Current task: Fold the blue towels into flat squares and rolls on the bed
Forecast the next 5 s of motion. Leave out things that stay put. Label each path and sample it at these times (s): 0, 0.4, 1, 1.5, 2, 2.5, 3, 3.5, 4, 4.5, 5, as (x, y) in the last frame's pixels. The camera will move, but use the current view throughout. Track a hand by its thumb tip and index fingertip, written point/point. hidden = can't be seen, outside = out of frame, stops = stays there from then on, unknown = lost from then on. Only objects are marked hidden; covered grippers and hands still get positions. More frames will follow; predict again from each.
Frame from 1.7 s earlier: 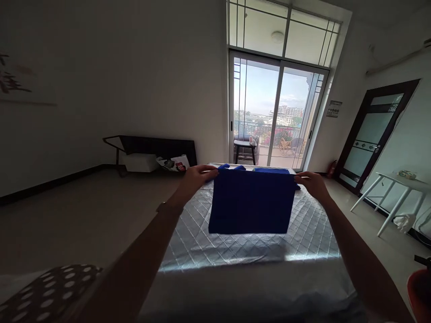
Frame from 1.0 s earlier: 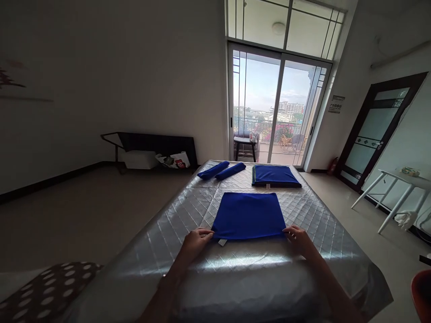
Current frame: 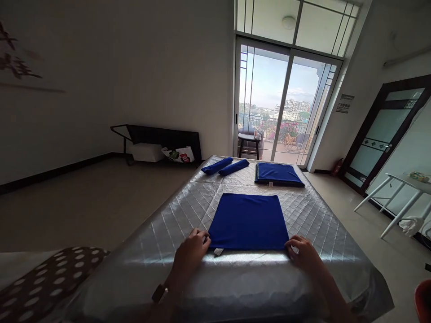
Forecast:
left hand: (207, 237)/(210, 237) (230, 233)/(227, 221) (228, 232)/(225, 220) (261, 227)/(257, 216) (226, 225)/(217, 214) (227, 227)/(215, 216) (269, 212)/(268, 201) (234, 205)/(226, 199) (233, 206)/(225, 199) (254, 203)/(251, 196) (243, 200)/(239, 195)
right hand: (289, 246)/(282, 246) (273, 229)/(275, 220) (273, 232)/(273, 220) (272, 232)/(273, 220) (273, 231)/(274, 221) (269, 207)/(272, 200) (270, 208)/(272, 201) (269, 207)/(272, 201) (268, 200)/(271, 195) stops

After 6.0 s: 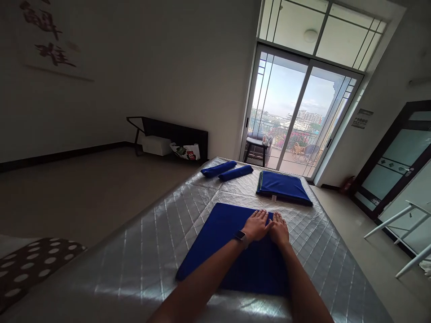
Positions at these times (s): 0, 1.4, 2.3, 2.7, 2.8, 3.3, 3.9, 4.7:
left hand: (266, 223)/(264, 212) (228, 212)/(220, 203) (250, 219)/(249, 210) (228, 212)/(220, 203) (229, 212)/(221, 203) (230, 211)/(221, 203) (259, 219)/(255, 211) (232, 212)/(225, 204)

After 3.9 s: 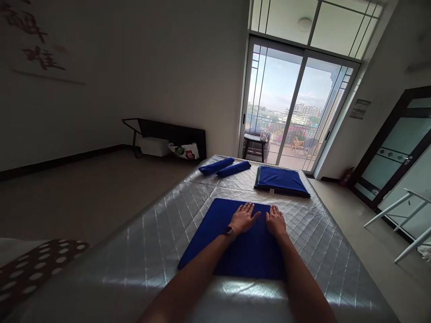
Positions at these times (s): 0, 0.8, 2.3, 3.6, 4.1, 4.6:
left hand: (257, 212)/(253, 205) (230, 207)/(223, 199) (225, 222)/(218, 211) (228, 236)/(224, 221) (223, 240)/(217, 223) (225, 238)/(220, 223)
right hand: (267, 212)/(270, 205) (269, 215)/(272, 207) (268, 221)/(273, 212) (266, 232)/(272, 221) (267, 248)/(273, 234) (265, 249)/(271, 235)

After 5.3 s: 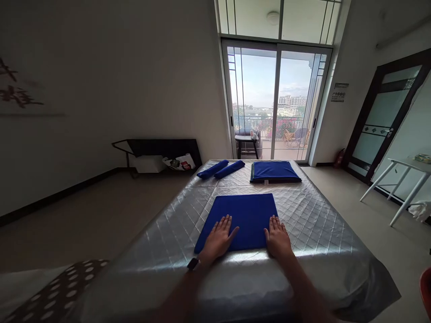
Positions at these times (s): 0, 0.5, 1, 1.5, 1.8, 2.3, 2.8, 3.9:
left hand: (236, 230)/(232, 218) (222, 233)/(217, 220) unknown

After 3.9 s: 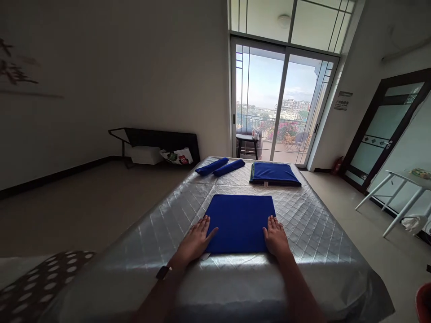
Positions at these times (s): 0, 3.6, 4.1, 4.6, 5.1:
left hand: (217, 229)/(211, 218) (151, 251)/(153, 246) unknown

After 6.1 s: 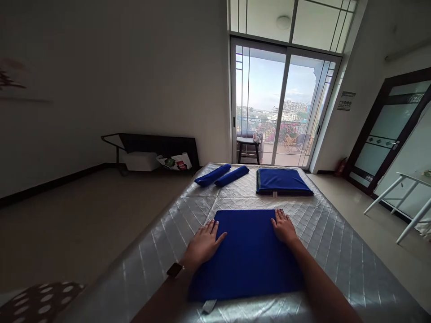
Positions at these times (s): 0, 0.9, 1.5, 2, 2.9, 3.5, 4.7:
left hand: (225, 233)/(218, 222) (224, 218)/(218, 210) (227, 218)/(219, 209) (267, 219)/(262, 210) (230, 222)/(223, 214) (228, 223)/(225, 222) (200, 290)/(211, 279)
right hand: (272, 218)/(275, 209) (272, 218)/(276, 209) (273, 217)/(276, 209) (273, 218)/(276, 209) (274, 217)/(277, 209) (297, 276)/(291, 275) (304, 263)/(294, 264)

